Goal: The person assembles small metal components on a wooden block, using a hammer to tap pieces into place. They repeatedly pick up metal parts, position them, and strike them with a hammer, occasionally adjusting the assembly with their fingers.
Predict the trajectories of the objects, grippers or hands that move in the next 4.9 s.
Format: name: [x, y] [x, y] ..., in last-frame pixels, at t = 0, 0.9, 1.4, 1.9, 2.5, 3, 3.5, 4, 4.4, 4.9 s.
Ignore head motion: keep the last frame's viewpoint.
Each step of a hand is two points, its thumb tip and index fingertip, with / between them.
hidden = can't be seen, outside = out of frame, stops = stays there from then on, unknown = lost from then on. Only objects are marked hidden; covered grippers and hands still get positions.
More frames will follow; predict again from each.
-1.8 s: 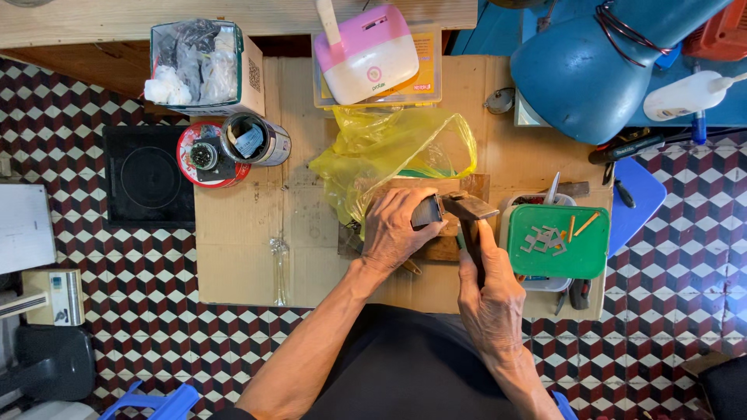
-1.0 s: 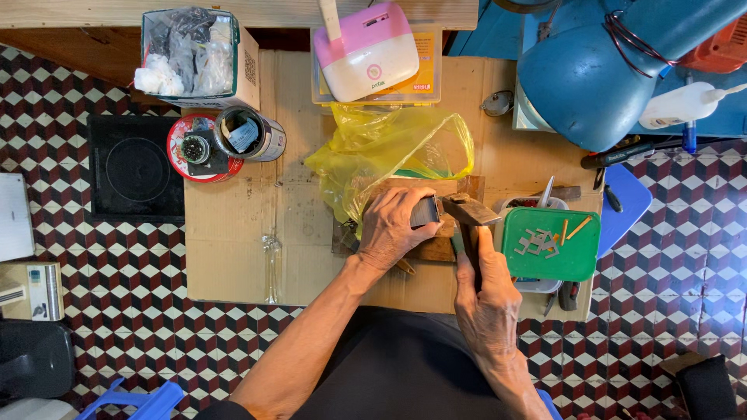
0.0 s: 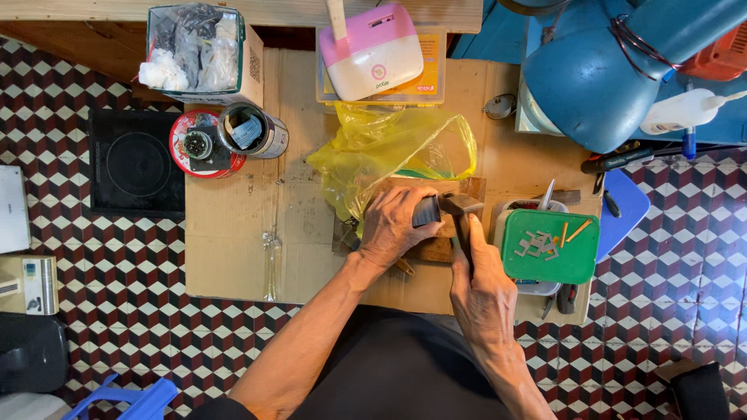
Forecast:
hammer with dark wooden handle: [462, 226] [455, 233] [463, 232] [450, 218] [548, 293] [536, 283] [526, 280] [522, 280] stops
small metal transformer: [425, 211] [424, 211] [424, 210] [420, 212] [429, 211] [434, 213] [430, 208] [428, 217] [431, 217] [438, 219]
left hand: [441, 225]/[433, 193] [445, 224]/[430, 192] [442, 224]/[427, 193] [443, 228]/[426, 191] [432, 233]/[433, 194] [437, 243]/[434, 198] [434, 235]/[429, 196] [439, 226]/[428, 204] [441, 222]/[430, 211] [449, 223]/[436, 209]
right hand: [460, 253]/[475, 218] [453, 254]/[468, 220] [457, 260]/[472, 225] [449, 244]/[461, 211] [535, 307]/[562, 288] [529, 299]/[550, 283] [520, 298]/[541, 280] [516, 298]/[535, 279] stops

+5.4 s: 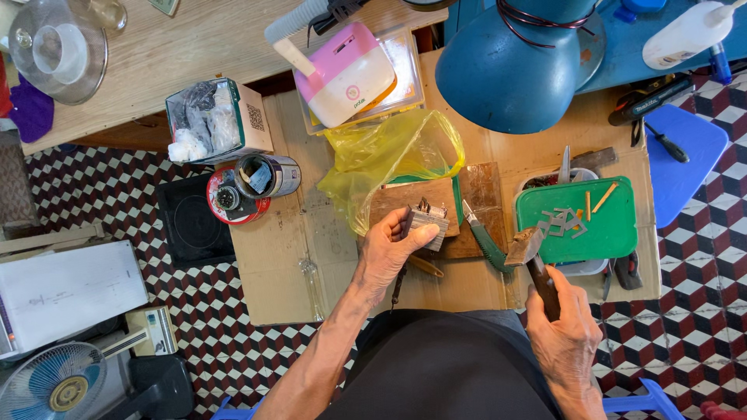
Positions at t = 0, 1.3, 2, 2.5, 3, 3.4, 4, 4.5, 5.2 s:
hammer with dark wooden handle: [537, 272] [539, 271] [539, 271] [539, 271] [539, 271] [539, 270] [540, 270] [541, 270] [618, 236]
small metal transformer: [425, 226] [447, 225] [447, 227] [447, 227] [445, 228] [446, 227] [445, 226] [444, 227] [409, 226]
left hand: [430, 231]/[428, 214] [449, 226]/[457, 215] [449, 228]/[451, 210] [450, 231]/[449, 208] [450, 232]/[451, 206] [449, 234]/[452, 205] [448, 237]/[450, 206] [449, 251]/[447, 206] [417, 239]/[407, 203]
right hand: [536, 293]/[551, 267] [540, 289]/[557, 266] [539, 288]/[556, 265] [539, 289]/[554, 265] [538, 288]/[552, 264] [537, 288]/[552, 264] [537, 286]/[552, 263] [535, 286]/[551, 263] [603, 260]/[634, 250]

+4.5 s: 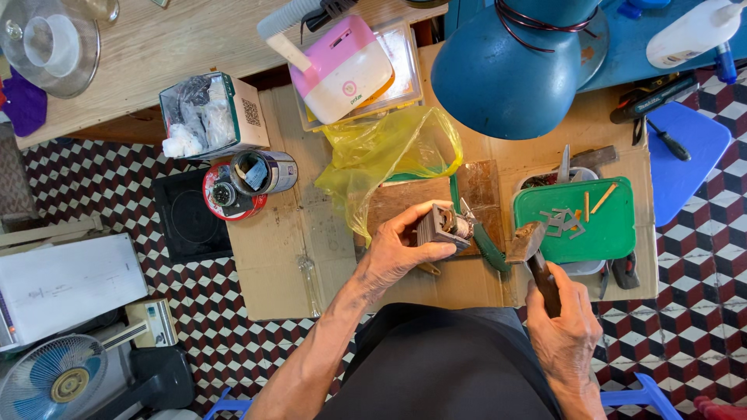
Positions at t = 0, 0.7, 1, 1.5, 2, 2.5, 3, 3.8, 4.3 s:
hammer with dark wooden handle: [538, 267] [615, 234] [621, 223] [639, 294] stops
small metal transformer: [445, 228] [409, 224] [414, 226] [407, 227] [414, 217] [417, 213] [412, 222] stops
green plastic lid with metal pieces: [574, 220] [574, 220] [574, 220] [574, 220] [569, 233] [571, 231] [569, 235] [567, 230] [526, 151]
left hand: [450, 253]/[448, 206] [417, 238]/[408, 202] [418, 242]/[413, 206] [414, 244]/[398, 208] [429, 236]/[416, 198] [434, 234]/[417, 192] [471, 297]/[459, 261] [538, 248]/[539, 241] [506, 175]/[469, 174]
right hand: [535, 287]/[551, 264] [603, 261]/[634, 252] [596, 252]/[626, 242] [463, 248]/[466, 237] [576, 243]/[613, 232] [575, 243]/[601, 226] [653, 252]/[655, 242] [670, 248]/[665, 229] [620, 144]/[606, 123]

